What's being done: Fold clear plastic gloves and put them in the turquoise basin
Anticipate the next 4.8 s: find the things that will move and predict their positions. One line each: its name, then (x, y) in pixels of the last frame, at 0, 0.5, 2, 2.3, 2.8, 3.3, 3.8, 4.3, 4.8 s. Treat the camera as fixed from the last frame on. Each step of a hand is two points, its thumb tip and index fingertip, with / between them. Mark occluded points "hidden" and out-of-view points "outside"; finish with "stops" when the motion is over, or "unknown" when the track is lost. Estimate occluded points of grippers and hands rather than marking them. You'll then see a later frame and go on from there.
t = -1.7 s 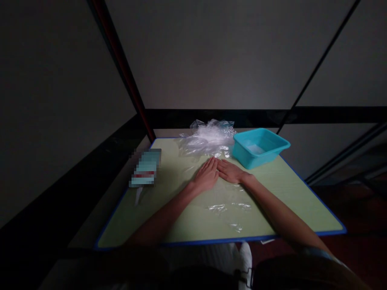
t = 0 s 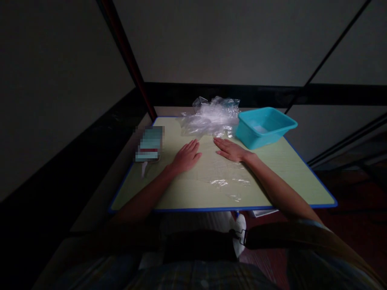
left hand: (199, 154)/(199, 144) (198, 155)/(199, 145) (205, 157)/(207, 148) (209, 164)/(208, 150) (207, 166)/(206, 150) (206, 166)/(203, 148) (217, 153)/(214, 142) (206, 155)/(203, 144) (197, 157)/(195, 146)

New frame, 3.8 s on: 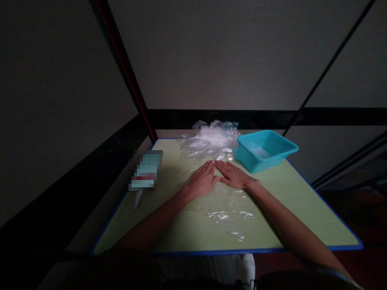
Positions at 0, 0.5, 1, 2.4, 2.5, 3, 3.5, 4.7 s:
left hand: (219, 178)/(215, 165) (207, 180)/(204, 168) (198, 183)/(196, 169) (207, 203)/(207, 185) (198, 203)/(197, 185) (185, 205)/(191, 190) (186, 206)/(192, 196) (218, 251)/(227, 218)
right hand: (217, 180)/(213, 165) (216, 180)/(213, 165) (217, 177)/(214, 164) (228, 216)/(226, 193) (228, 216)/(225, 193) (237, 261)/(225, 228) (238, 255)/(229, 250) (230, 228)/(220, 202)

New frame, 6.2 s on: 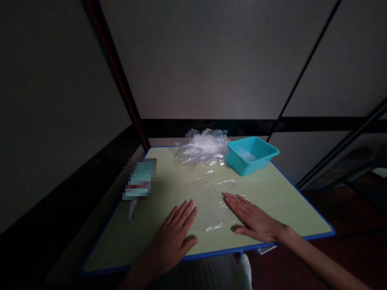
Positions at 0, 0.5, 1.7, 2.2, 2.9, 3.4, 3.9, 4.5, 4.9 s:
right hand: (236, 232)/(227, 200) (231, 207)/(224, 183) (211, 172)/(212, 173) (216, 172)/(216, 174) (223, 190)/(222, 194) (226, 198)/(221, 199) (207, 210)/(204, 188) stops

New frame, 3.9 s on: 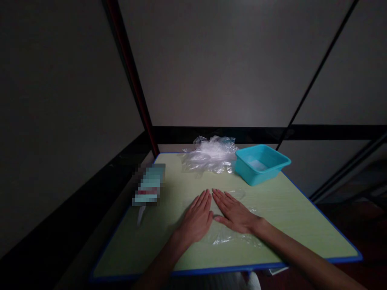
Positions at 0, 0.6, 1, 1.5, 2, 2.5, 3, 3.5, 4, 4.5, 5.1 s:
left hand: (211, 213)/(213, 196) (189, 215)/(193, 198) (186, 213)/(186, 196) (197, 231)/(209, 212) (191, 236)/(206, 223) (191, 240)/(205, 225) (195, 248)/(206, 233) (219, 253)/(226, 235) (217, 228)/(225, 212) (189, 206)/(195, 190) (204, 220)/(199, 196)
right hand: (215, 220)/(212, 196) (215, 221)/(212, 196) (216, 221)/(213, 193) (235, 217)/(230, 195) (230, 211)/(224, 192) (225, 205)/(220, 190) (217, 199)/(206, 186) (213, 198)/(197, 186) (221, 195)/(199, 184) (241, 197)/(223, 181) (219, 214)/(218, 186)

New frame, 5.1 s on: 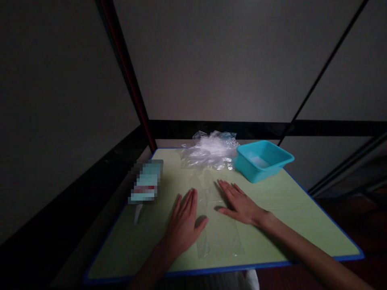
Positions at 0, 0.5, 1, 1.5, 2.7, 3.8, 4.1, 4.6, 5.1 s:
left hand: (204, 218)/(198, 193) (208, 221)/(201, 198) (209, 221)/(200, 198) (210, 221)/(206, 196) (196, 238)/(206, 229) (200, 253)/(207, 239) (211, 261)/(214, 238) (204, 246)/(213, 233) (206, 258)/(214, 248)

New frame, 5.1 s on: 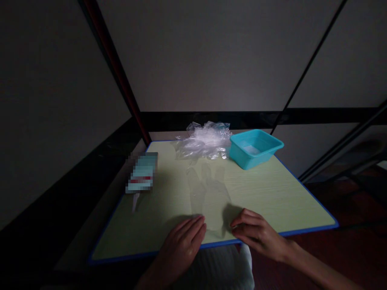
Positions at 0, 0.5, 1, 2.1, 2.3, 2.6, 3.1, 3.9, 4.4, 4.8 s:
clear plastic glove: (211, 203) (212, 206) (213, 206) (213, 202) (212, 199) (210, 192) (207, 186) (206, 182) stops
left hand: (200, 236)/(208, 228) (200, 245)/(206, 234) (199, 243)/(206, 238) (196, 216)/(204, 214) (198, 199)/(201, 203) (199, 181)/(201, 186) (197, 171)/(197, 175) (196, 169)/(195, 173) (192, 169)/(193, 172) (191, 169)/(192, 171)
right hand: (237, 239)/(232, 239) (242, 247)/(233, 244) (241, 245)/(234, 242) (241, 221)/(233, 221) (237, 204)/(232, 208) (227, 180)/(226, 184) (219, 171)/(220, 173) (217, 167)/(218, 170) (215, 164)/(215, 169) (214, 171)/(214, 163)

